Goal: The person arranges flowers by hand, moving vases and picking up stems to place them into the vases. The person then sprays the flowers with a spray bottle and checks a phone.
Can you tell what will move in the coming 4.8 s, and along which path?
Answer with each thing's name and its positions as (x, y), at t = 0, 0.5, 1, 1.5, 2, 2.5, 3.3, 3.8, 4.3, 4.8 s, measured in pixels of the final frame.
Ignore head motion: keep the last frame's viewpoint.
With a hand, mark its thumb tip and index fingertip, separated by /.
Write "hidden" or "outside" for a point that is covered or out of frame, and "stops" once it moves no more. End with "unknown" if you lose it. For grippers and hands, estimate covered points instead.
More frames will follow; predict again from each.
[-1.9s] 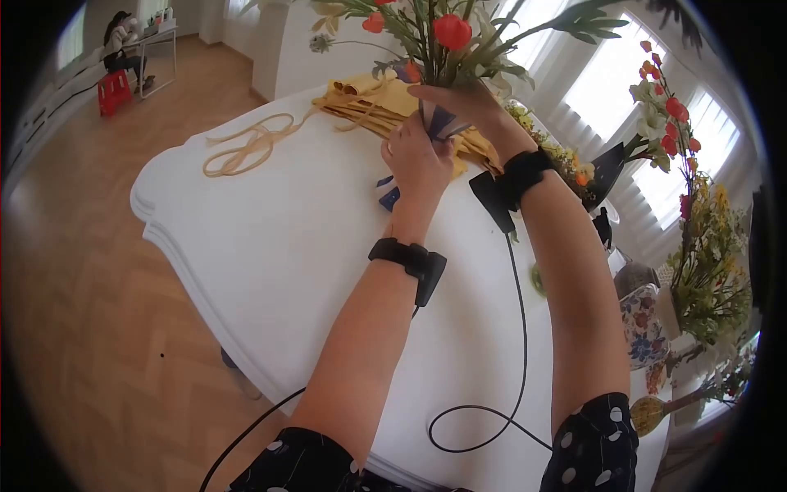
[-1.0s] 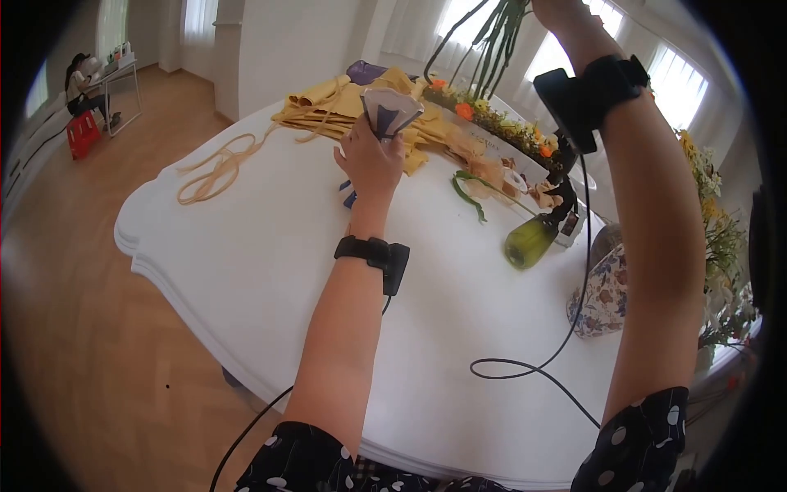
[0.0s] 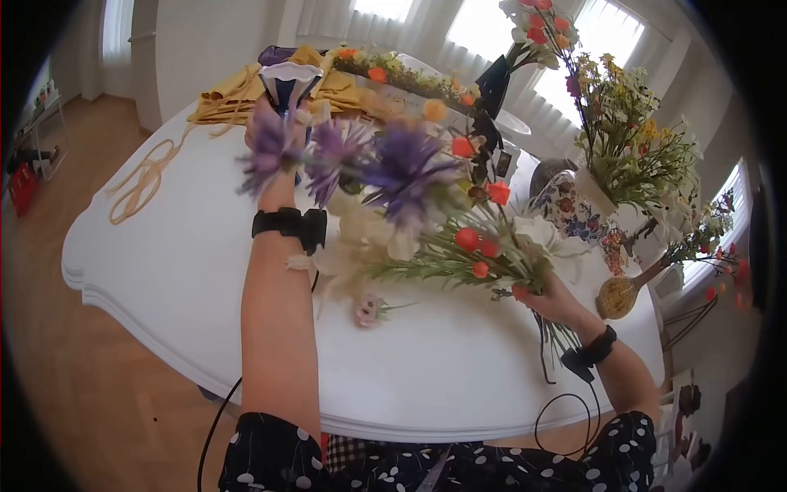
small blue and white striped vase: (287, 121) (284, 120) (289, 120) (306, 115) (319, 110) stops
bouquet with purple, red and white flowers: (443, 228) (434, 239) (443, 235) (445, 211) (453, 214) (460, 219) (431, 166) stops
leafy bouquet with white lilies and yellow flowers: (627, 141) (627, 141) (627, 141) (627, 141) (627, 141) (627, 141) (627, 141) (631, 146) (629, 132) (651, 138)
left hand: (308, 104)/(274, 94) (303, 118)/(268, 101) (310, 124)/(271, 99) (327, 118)/(291, 94) (337, 111)/(302, 87) (351, 75)/(315, 70) (618, 219)/(590, 173) (624, 189)/(604, 169) (622, 185)/(605, 165) (598, 223)/(590, 193)
right hand: (519, 292)/(518, 280) (499, 288)/(500, 263) (496, 288)/(495, 269) (502, 269)/(511, 249) (501, 269)/(511, 251) (502, 275)/(513, 243) (604, 221)/(609, 189) (621, 202)/(609, 183) (602, 171)/(598, 155) (633, 150)/(629, 148)

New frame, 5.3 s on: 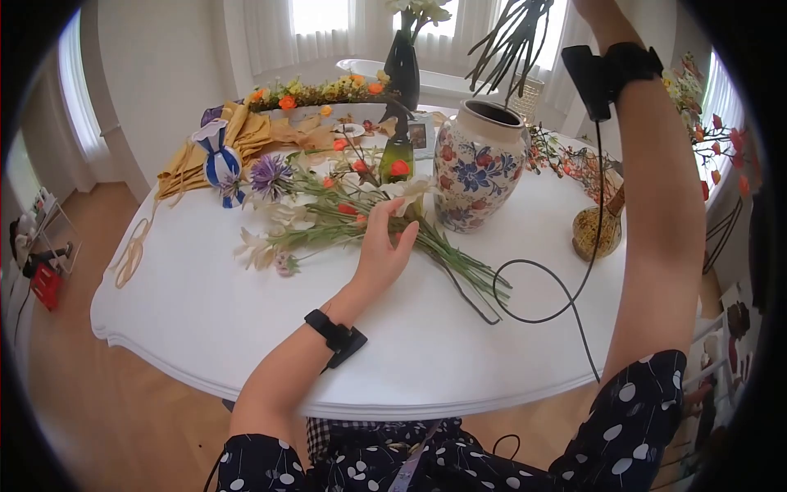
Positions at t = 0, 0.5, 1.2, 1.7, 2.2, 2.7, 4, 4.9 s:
leafy bouquet with white lilies and yellow flowers: (523, 25) (432, 16) (347, 205) (341, 244) stops
bouquet with daisies and orange-red blossoms: (691, 111) (691, 111) (691, 111) (691, 111) (667, 131) (677, 116) (659, 129) (344, 205)
long branch with red and orange blossoms: (713, 141) (713, 141) (713, 141) (713, 141) (712, 150) (701, 121) hidden (290, 186)
left hand: (415, 227)/(402, 201) (383, 228)/(371, 211) (398, 277)/(401, 257) (419, 276)/(425, 249) (416, 279)/(423, 252) (417, 282)/(423, 253) (421, 287)/(426, 257) (418, 306)/(425, 276)
right hand: outside (412, 52)/(426, 49) (393, 260)/(405, 211) (526, 198)/(531, 180) (629, 156)/(643, 169) (647, 129)/(647, 133) (631, 16)/(632, 31) (418, 269)/(431, 210)

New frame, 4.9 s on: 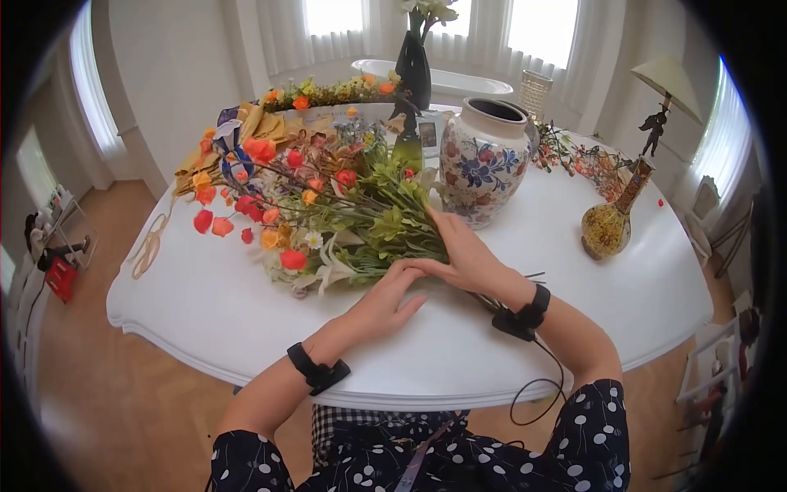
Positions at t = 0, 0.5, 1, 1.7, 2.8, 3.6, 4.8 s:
bouquet with daisies and orange-red blossoms: (350, 203) (371, 193) stops
large floral-patterned ceramic vase: (483, 164) (483, 164) (483, 164) (483, 164) (483, 164) (483, 161) (469, 145)
long branch with red and orange blossoms: (301, 184) (323, 174) stops
left hand: (420, 300)/(427, 271) (429, 277)/(434, 251) (423, 260)/(430, 239) (414, 248)/(433, 256) (423, 259)/(434, 263) (423, 260)/(435, 264) unknown
right hand: (420, 264)/(433, 208) (447, 246)/(447, 208) (445, 237)/(444, 200) (446, 238)/(444, 206) (452, 225)/(457, 205) (472, 203)/(529, 180) (455, 180)/(514, 161)

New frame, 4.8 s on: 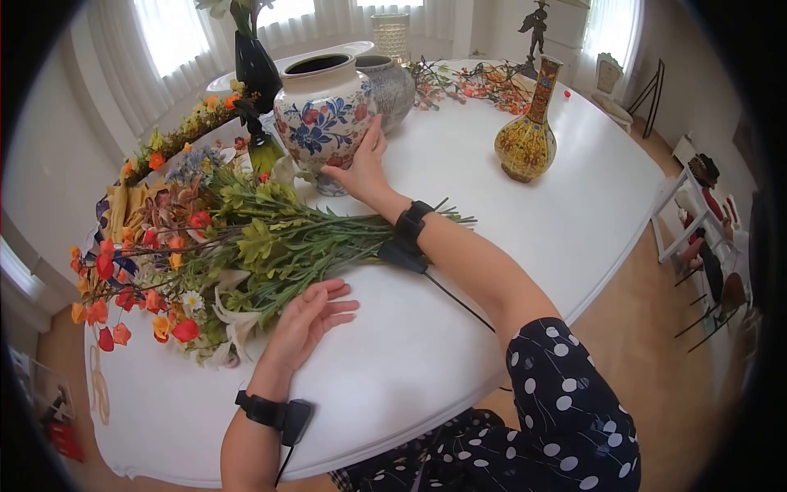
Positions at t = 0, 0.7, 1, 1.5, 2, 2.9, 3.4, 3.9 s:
round gray textured vase: (387, 92) (387, 92) (387, 92) (387, 92) (366, 95) (375, 93) (394, 102) (427, 120)
right hand: (325, 171)/(384, 117) (325, 159)/(372, 122) (319, 159)/(363, 121) (332, 158)/(364, 117) (372, 91)/(377, 59) (373, 107)/(383, 77) (399, 117)/(409, 85) (429, 132)/(439, 97)

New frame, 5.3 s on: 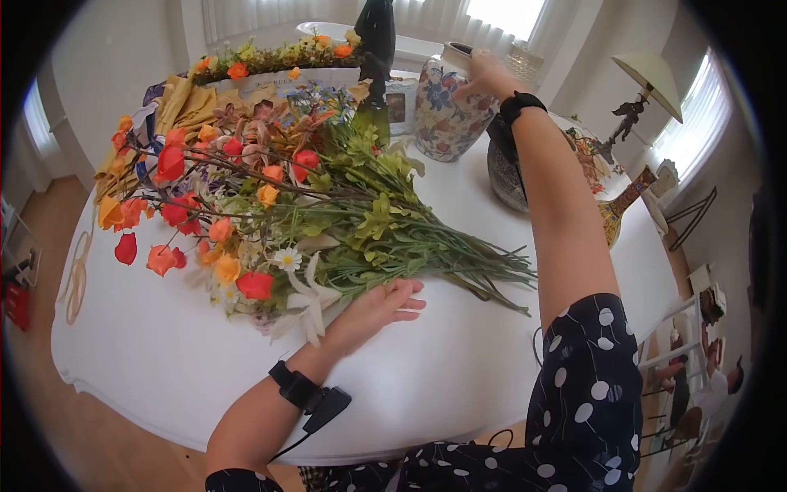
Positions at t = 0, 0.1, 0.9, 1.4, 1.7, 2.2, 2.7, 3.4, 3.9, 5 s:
large floral-patterned ceramic vase: (453, 105) (453, 102) (452, 95) (464, 91) stops
round gray textured vase: (514, 170) (514, 170) (514, 170) (514, 170) (514, 170) (514, 170) (531, 166) (512, 172) (502, 179) (503, 173)
right hand: (457, 96)/(475, 64) (457, 91)/(474, 60) (453, 79)/(467, 45) (441, 148)/(444, 129) (445, 241)/(445, 227) (454, 248)/(453, 231) (538, 146)/(553, 138) (525, 145)/(527, 148) (508, 164)/(512, 153) (463, 255)/(463, 243)

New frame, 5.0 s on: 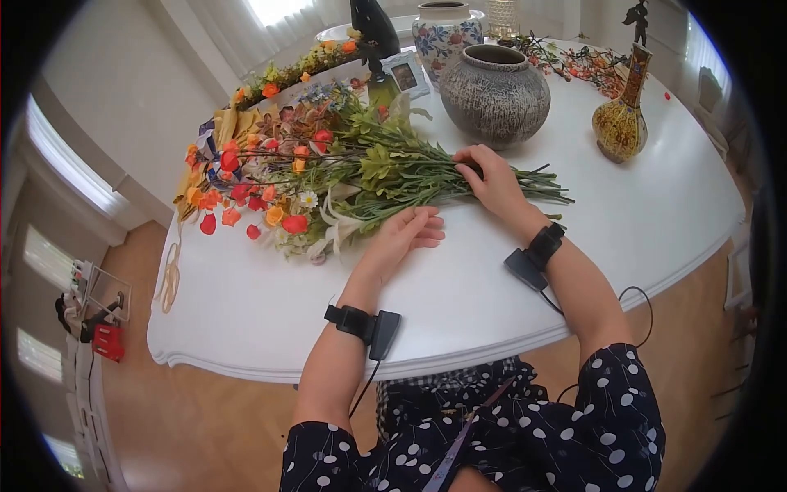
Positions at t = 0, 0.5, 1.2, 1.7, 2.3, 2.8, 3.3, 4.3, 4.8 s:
bouquet with daisies and orange-red blossoms: (347, 164) (347, 164) (347, 164) (348, 200) (337, 213) (333, 196) (340, 199) (328, 197) (328, 197)
long branch with red and orange blossoms: (301, 155) (308, 156) (305, 185) (324, 215) (330, 220) (315, 157) (301, 93) outside outside
left hand: (424, 212)/(436, 213) (433, 217)/(450, 223) (425, 203)/(439, 187) (404, 191)/(418, 174) (413, 204)/(420, 194) (405, 188)/(412, 184) (414, 187)/(417, 187) (414, 191)/(421, 187) (462, 219)/(472, 216)
right hand: (463, 169)/(461, 159) (483, 152)/(482, 146) (468, 166)/(469, 158) (453, 184)/(453, 177) (454, 178)/(455, 168) (471, 160)/(469, 152) (473, 157)/(467, 150) (504, 65)/(488, 69) (459, 85)/(443, 91)

